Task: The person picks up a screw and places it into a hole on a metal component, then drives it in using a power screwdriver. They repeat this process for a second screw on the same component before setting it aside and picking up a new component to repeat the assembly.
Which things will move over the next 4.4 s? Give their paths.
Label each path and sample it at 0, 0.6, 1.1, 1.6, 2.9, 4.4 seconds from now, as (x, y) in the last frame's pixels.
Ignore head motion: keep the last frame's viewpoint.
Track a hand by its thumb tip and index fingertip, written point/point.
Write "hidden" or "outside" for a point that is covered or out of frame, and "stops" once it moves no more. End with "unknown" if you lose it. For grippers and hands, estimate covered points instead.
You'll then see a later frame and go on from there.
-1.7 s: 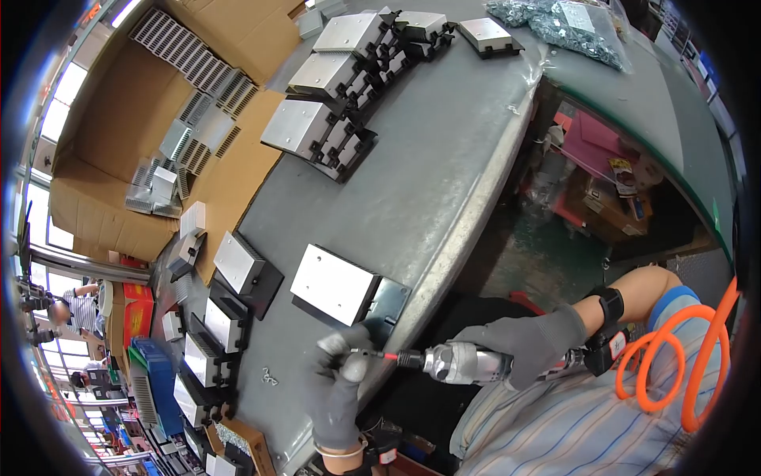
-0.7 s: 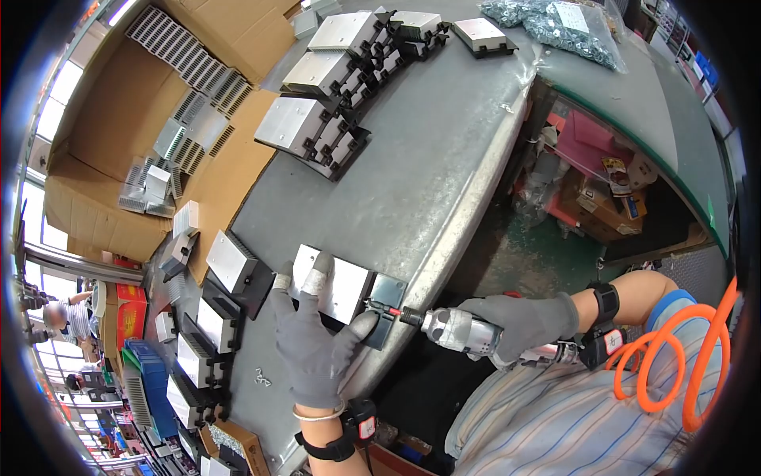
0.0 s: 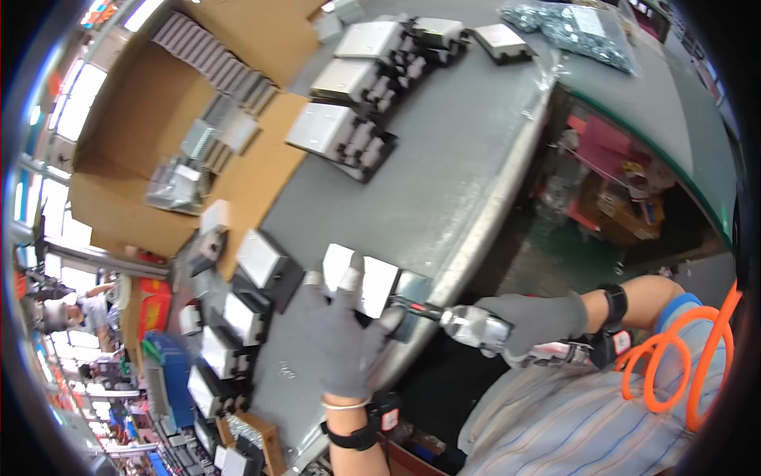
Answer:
pneumatic screwdriver: (476, 326) (479, 328) (476, 315) (473, 313) (479, 295) (462, 377)
silver heat sink on black base: (367, 286) (311, 277) (256, 237) (276, 234) (251, 136) (251, 136)
silver heat sink on black base: (207, 249) (207, 249) (207, 249) (207, 249) (207, 248) (316, 266)
left hand: (401, 312)/(357, 258) (319, 305)/(262, 245) (269, 274)/(216, 240) (305, 270)/(247, 212) (212, 255)/(175, 235) (283, 375)/(275, 376)
right hand: (509, 363)/(476, 340) (510, 356)/(473, 333) (510, 344)/(473, 324) (508, 343)/(471, 321) (509, 325)/(474, 304) (502, 396)/(450, 371)

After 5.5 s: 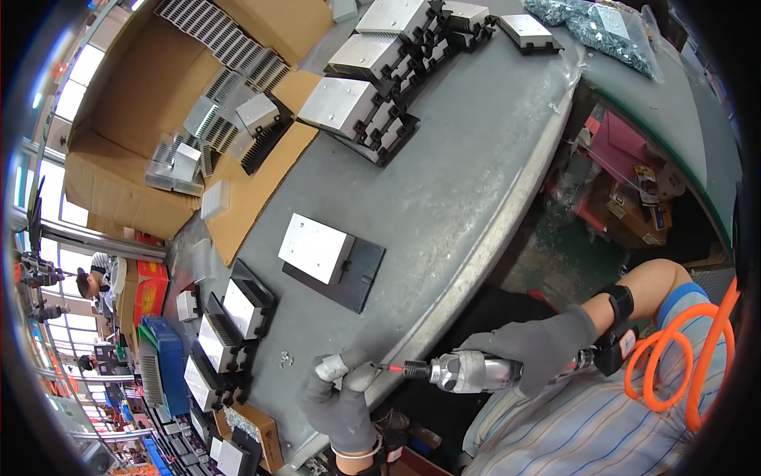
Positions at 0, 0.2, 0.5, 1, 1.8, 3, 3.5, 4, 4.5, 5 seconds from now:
pneumatic screwdriver: (471, 371) (473, 364) (484, 345) (491, 327) (479, 324) (474, 356) (460, 384) stops
silver heat sink on black base: (325, 255) (325, 255) (325, 255) (362, 280) (367, 282) (327, 279) stops
small screw: (373, 365) (380, 359) (373, 326) (389, 288) (388, 291) hidden hidden hidden hidden hidden
left hand: (371, 364)/(354, 357) (379, 356)/(361, 348) (356, 336)/(314, 269) (407, 312)/(348, 238) (408, 314)/(356, 242) (281, 372)/(276, 369) (348, 383)/(337, 377) (352, 388)/(327, 372) (361, 385)/(334, 365) (354, 378)/(326, 360)
right hand: (513, 394)/(454, 364) (518, 391)/(464, 354) (527, 374)/(469, 338) (523, 359)/(484, 328) (510, 354)/(476, 328) (511, 382)/(462, 349) (503, 407)/(452, 368) (503, 407)/(453, 366) (512, 405)/(455, 361) (520, 404)/(461, 393)

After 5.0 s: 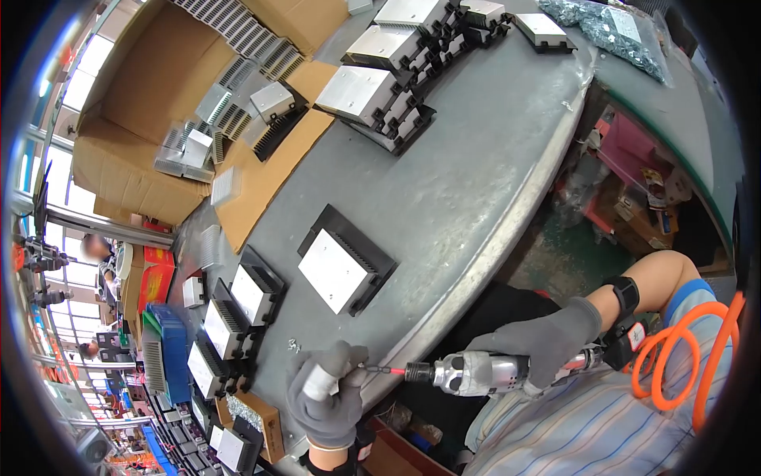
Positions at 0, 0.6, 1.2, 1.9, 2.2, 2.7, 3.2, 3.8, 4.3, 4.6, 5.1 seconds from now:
pneumatic screwdriver: (474, 374) (472, 368) (471, 372) (498, 312) (495, 308) (492, 307) (512, 319) (483, 354) (467, 369) (469, 365) (482, 365)
silver heat sink on black base: (340, 265) (340, 265) (340, 265) (365, 269) (365, 268) (364, 268) (363, 262) stops
small screw: (360, 367) (360, 360) (365, 359) (402, 274) (400, 269) (400, 269) hidden hidden hidden hidden hidden
small screw: hidden hidden hidden hidden hidden hidden hidden hidden (355, 362) (361, 360) (376, 326)
left hand: (364, 366)/(339, 345) (364, 360)/(343, 341) (369, 358)/(355, 340) (418, 317)/(378, 241) (415, 316)/(380, 242) (413, 315)/(385, 242) (408, 314)/(337, 267) (297, 356)/(280, 345) (362, 363)/(329, 350) (364, 365)/(334, 344) (376, 369)/(392, 347)
right hand: (530, 395)/(471, 384) (525, 392)/(466, 374) (523, 395)/(466, 372) (532, 342)/(494, 315) (528, 340)/(490, 314) (522, 337)/(486, 318) (547, 351)/(501, 324) (515, 381)/(473, 356) (511, 393)/(459, 357) (512, 391)/(462, 353) (540, 380)/(474, 384)

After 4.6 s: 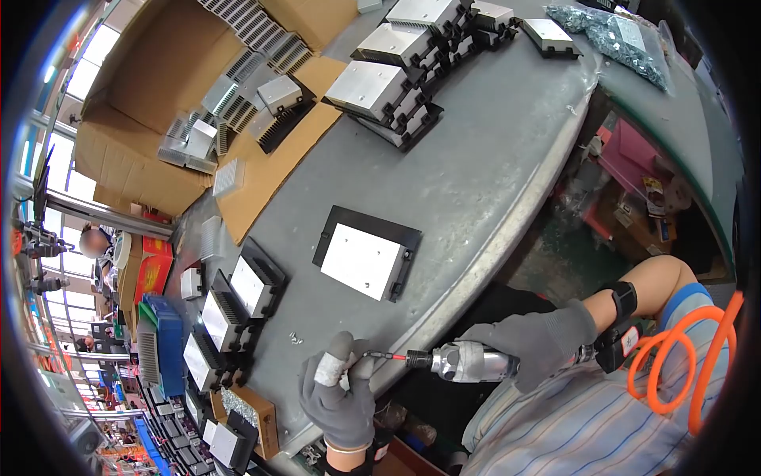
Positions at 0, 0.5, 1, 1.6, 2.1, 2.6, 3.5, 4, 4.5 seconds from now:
pneumatic screwdriver: (471, 362) (485, 360) (492, 320) (489, 323) (488, 319) (487, 318) (517, 320) (513, 340) (507, 362)
silver heat sink on black base: (363, 257) (363, 257) (367, 258) (368, 256) (371, 257) (231, 195) stops
silver heat sink on black base: (253, 282) (253, 282) (253, 282) (253, 282) (253, 282) (252, 273) (360, 211) stops
small screw: (363, 353) (379, 320) (395, 286) (394, 288) hidden hidden hidden hidden hidden
left hand: (365, 359)/(337, 337) (379, 363)/(397, 339) (423, 308)/(359, 233) (406, 303)/(368, 233) (402, 297)/(364, 232) (274, 299)/(237, 237) (333, 249)/(297, 215) unknown
right hand: (514, 387)/(464, 349) (543, 375)/(476, 381) (526, 352)/(488, 327) (522, 355)/(483, 328) (526, 358)/(489, 332) (518, 351)/(479, 327) (502, 373)/(469, 346) unknown

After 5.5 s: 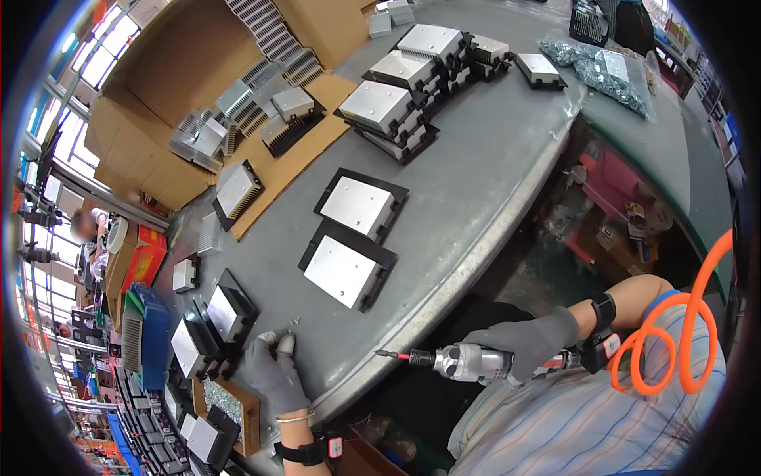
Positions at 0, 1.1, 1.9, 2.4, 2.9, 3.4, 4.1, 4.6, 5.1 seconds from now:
pneumatic screwdriver: (473, 363) (459, 368) (478, 317) (468, 312) (466, 312) (473, 330) (454, 351) (449, 356) (456, 351)
small screw: hidden (358, 358) (389, 281) (384, 274) (385, 272) hidden hidden hidden hidden
left hand: (283, 340)/(277, 339) (347, 352)/(360, 351) (386, 316)/(354, 237) (398, 307)/(364, 247) (395, 307)/(367, 248) (325, 317)/(289, 303) (328, 323)/(323, 317) (342, 329)/(350, 327) (361, 329)/(363, 325)
right hand: (511, 383)/(464, 366) (504, 389)/(449, 363) (510, 346)/(471, 324) (503, 344)/(462, 320) (501, 343)/(459, 325) (505, 357)/(466, 334) (493, 377)/(444, 344) (494, 381)/(439, 345) (502, 375)/(451, 346)

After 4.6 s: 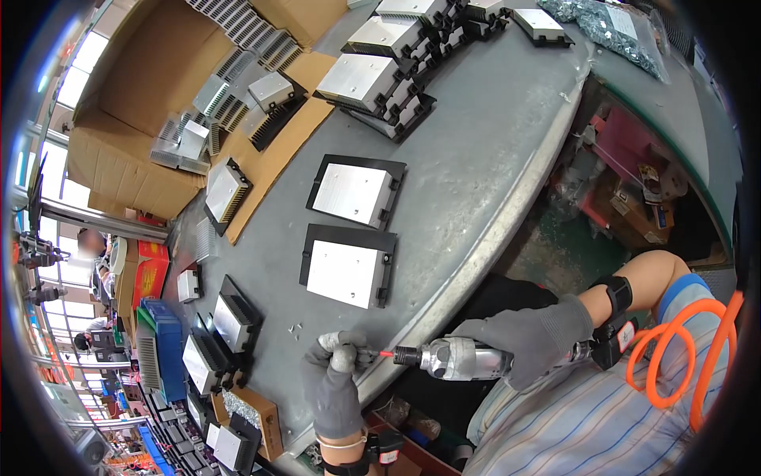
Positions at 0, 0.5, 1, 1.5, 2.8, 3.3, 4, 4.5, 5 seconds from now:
pneumatic screwdriver: (464, 359) (471, 355) (486, 337) (481, 320) (475, 322) (483, 332) (470, 345) (471, 353) (469, 355)
silver heat sink on black base: (345, 270) (345, 270) (345, 270) (346, 270) (347, 271) (319, 254) (276, 234) stops
small screw: (358, 351) (372, 344) (376, 316) (379, 294) (381, 295) hidden hidden hidden hidden
left hand: (343, 347)/(353, 337) (364, 343)/(367, 334) (377, 335)/(350, 317) (389, 310)/(337, 257) (394, 304)/(341, 256) (351, 296)/(306, 246) (299, 338)/(292, 337) (329, 339)/(306, 319) (344, 341)/(337, 315)
right hand: (512, 387)/(453, 346) (521, 382)/(465, 348) (526, 367)/(476, 328) (515, 347)/(480, 317) (513, 352)/(475, 316) (520, 366)/(478, 331) (507, 372)/(466, 339) (515, 381)/(463, 342) (518, 382)/(464, 341)

